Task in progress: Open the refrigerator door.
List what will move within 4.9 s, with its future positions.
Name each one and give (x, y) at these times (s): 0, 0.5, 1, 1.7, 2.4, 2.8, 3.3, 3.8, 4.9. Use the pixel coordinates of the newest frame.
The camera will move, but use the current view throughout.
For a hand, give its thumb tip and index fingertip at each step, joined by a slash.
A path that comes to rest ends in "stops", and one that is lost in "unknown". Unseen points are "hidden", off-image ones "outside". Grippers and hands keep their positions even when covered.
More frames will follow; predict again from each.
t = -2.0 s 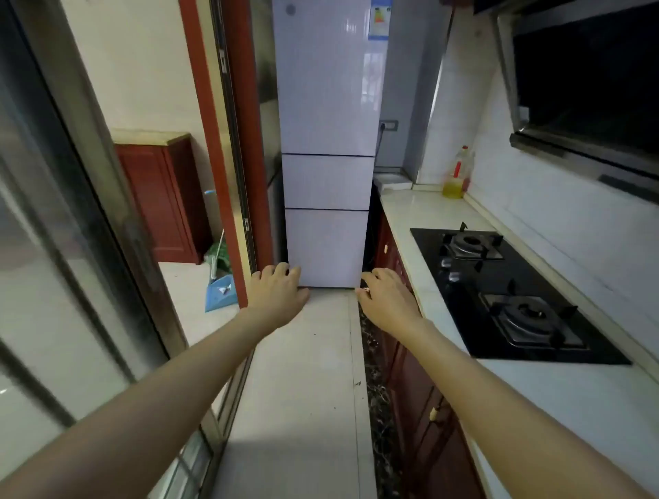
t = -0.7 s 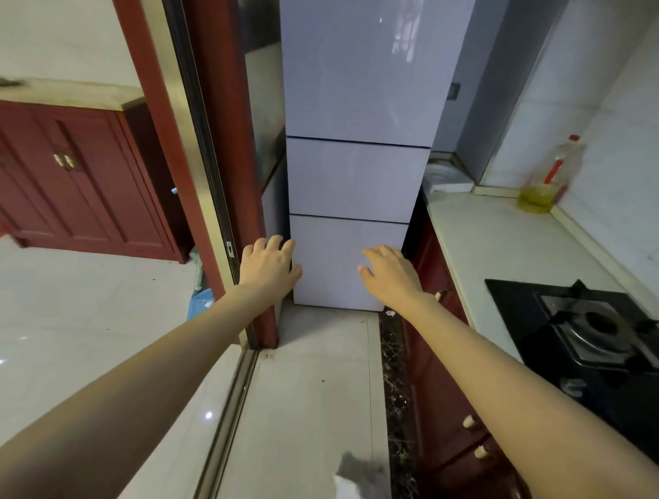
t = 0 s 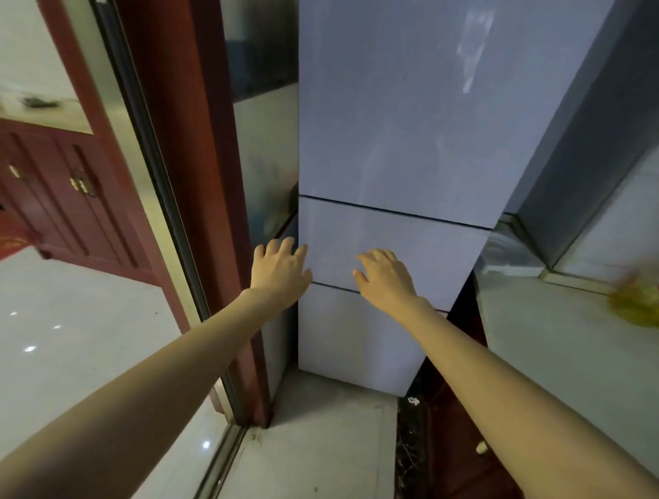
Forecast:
pale lavender upper refrigerator door: (427, 103) (427, 103) (427, 103) (394, 84) (400, 98) (415, 121) (452, 143) (575, 141) outside
left hand: (309, 266)/(302, 240) (296, 183)/(293, 163) (289, 145)/(278, 125) (279, 162)/(273, 147) (261, 186)/(255, 166) (260, 225)/(258, 201) (300, 280)/(302, 245) (405, 316)/(418, 275) (569, 282)/(614, 248)
right hand: (357, 268)/(362, 256) (335, 176)/(337, 164) (303, 151)/(295, 127) (297, 150)/(296, 130) (295, 177)/(290, 154) (301, 199)/(303, 181) (368, 263)/(357, 225) (488, 350)/(524, 288) outside

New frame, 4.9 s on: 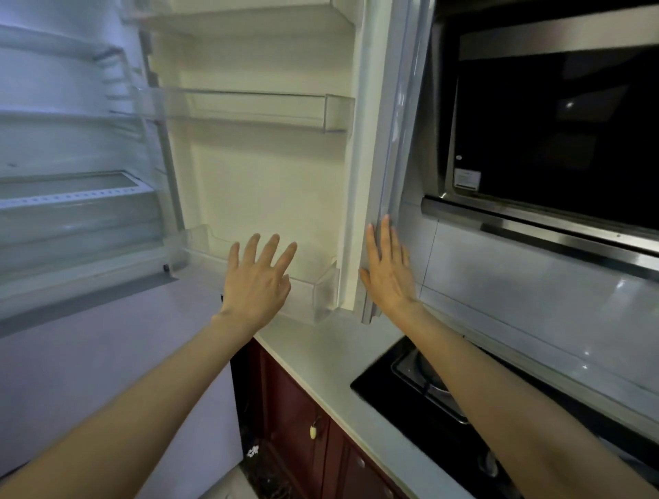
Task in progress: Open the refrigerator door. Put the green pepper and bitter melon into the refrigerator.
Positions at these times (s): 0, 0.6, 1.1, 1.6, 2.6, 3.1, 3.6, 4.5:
pale lavender upper refrigerator door: (283, 159) (303, 154) (302, 158) (393, 314) stops
left hand: (278, 283)/(285, 249) (307, 255)/(305, 226) (295, 265)/(291, 235) (303, 291)/(300, 258) outside unknown
right hand: (361, 271)/(377, 225) (366, 251)/(377, 209) (367, 252)/(377, 209) (375, 259)/(382, 230) outside unknown

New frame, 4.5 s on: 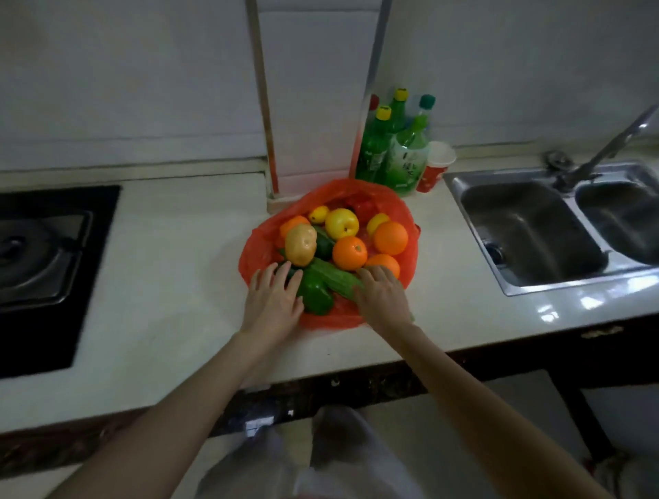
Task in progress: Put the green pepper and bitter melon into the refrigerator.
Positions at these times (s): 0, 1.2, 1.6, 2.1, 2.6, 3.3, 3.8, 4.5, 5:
green bell pepper: (315, 294) (321, 297) (305, 286) (295, 300) (286, 284) outside hidden hidden hidden
long green bitter melon: (348, 285) (355, 289) (354, 288) (393, 272) (396, 256) outside outside hidden hidden
left hand: (298, 299)/(294, 276) (323, 326)/(318, 282) (313, 309)/(302, 266) (312, 325)/(289, 282) (306, 304)/(277, 262) outside unknown
right hand: (359, 290)/(361, 278) (353, 306)/(356, 279) (353, 309)/(352, 278) (403, 292)/(397, 262) (410, 278)/(406, 246) outside outside unknown

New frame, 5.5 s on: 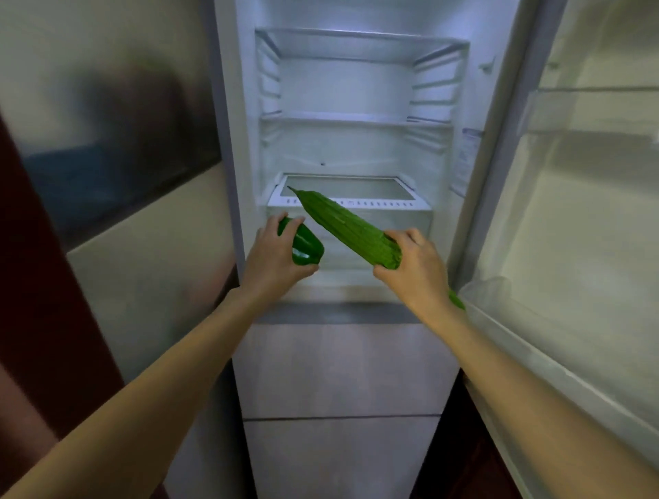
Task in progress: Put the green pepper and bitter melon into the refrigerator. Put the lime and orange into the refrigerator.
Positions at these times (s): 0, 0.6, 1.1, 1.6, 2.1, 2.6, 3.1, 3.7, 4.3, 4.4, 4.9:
green bell pepper: (303, 243) (315, 181) (316, 173) (318, 170) (319, 171) (314, 173) (314, 173) (314, 173) hidden hidden hidden
long green bitter melon: (373, 245) (361, 179) (362, 172) (358, 175) (356, 180) (360, 180) (360, 180) (360, 180) hidden hidden hidden
left hand: (317, 264)/(302, 214) (328, 197)/(312, 160) (326, 185)/(314, 159) (327, 180)/(316, 157) (328, 181)/(320, 156) (326, 180)/(319, 172) (315, 229)/(308, 219) (316, 433)/(315, 404) outside unknown
right hand: (377, 267)/(384, 233) (363, 192)/(367, 169) (362, 179)/(366, 166) (357, 180)/(362, 172) (353, 181)/(359, 176) (349, 168)/(353, 173) (360, 219)/(361, 219) (390, 439)/(396, 422) unknown

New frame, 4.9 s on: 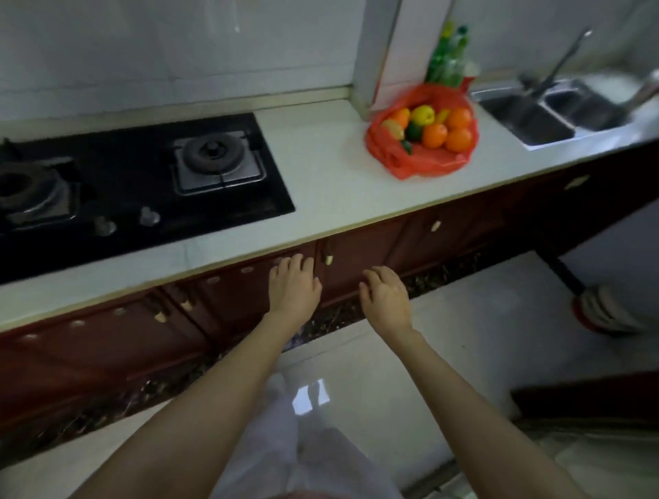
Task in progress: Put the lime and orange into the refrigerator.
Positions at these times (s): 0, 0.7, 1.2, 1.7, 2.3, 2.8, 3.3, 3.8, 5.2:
dark green lime: (407, 147) (407, 147) (407, 147) (407, 147) (408, 149) (417, 134) (410, 207) (408, 317) hidden
orange: (435, 136) (435, 136) (435, 136) (435, 136) (432, 135) (437, 122) (423, 178) (405, 263) hidden
left hand: (317, 275)/(310, 256) (430, 148)/(430, 134) (440, 154)/(433, 145) (415, 155)/(412, 142) (407, 163)/(405, 147) (419, 146)/(414, 126) (418, 216)/(401, 201) (416, 314)/(398, 322) unknown
right hand: (365, 286)/(370, 277) (469, 167)/(474, 161) (468, 157)/(468, 150) (452, 139)/(449, 123) (433, 145)/(430, 123) (440, 131)/(439, 107) (433, 190)/(419, 166) (417, 272)/(390, 254) unknown

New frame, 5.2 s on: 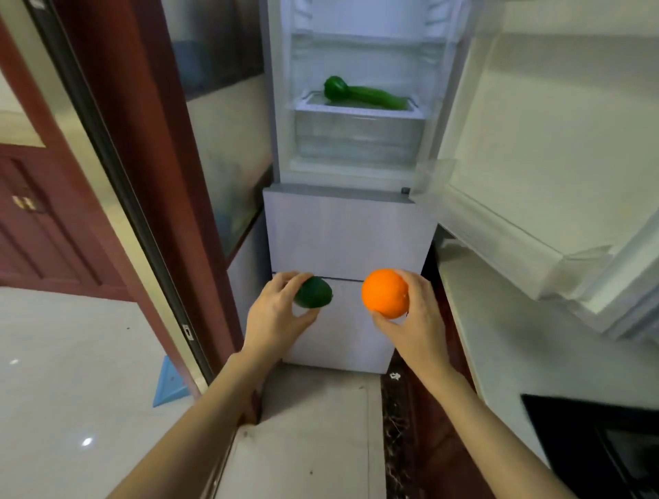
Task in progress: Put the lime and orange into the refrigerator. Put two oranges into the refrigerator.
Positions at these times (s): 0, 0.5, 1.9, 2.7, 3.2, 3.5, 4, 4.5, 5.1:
dark green lime: (313, 292) (303, 161) (346, 10) (342, 24) (344, 25) (344, 25) (344, 25) hidden hidden
orange: (386, 293) (355, 161) (374, 12) (371, 22) (366, 18) (366, 18) (366, 18) hidden hidden
left hand: (318, 308)/(309, 277) (309, 171)/(302, 148) (349, 17)/(346, 2) (347, 24)/(341, 12) (346, 11)/(338, 9) (333, 37)/(330, 26) (305, 150)/(305, 140) (313, 279)/(317, 261) outside/(338, 488)
right hand: (371, 314)/(394, 274) (341, 175)/(362, 142) (366, 19)/outside (364, 22)/(373, 2) (356, 7)/(361, 5) (356, 23)/(360, 18) (348, 147)/(356, 146) (362, 291)/(376, 287) outside

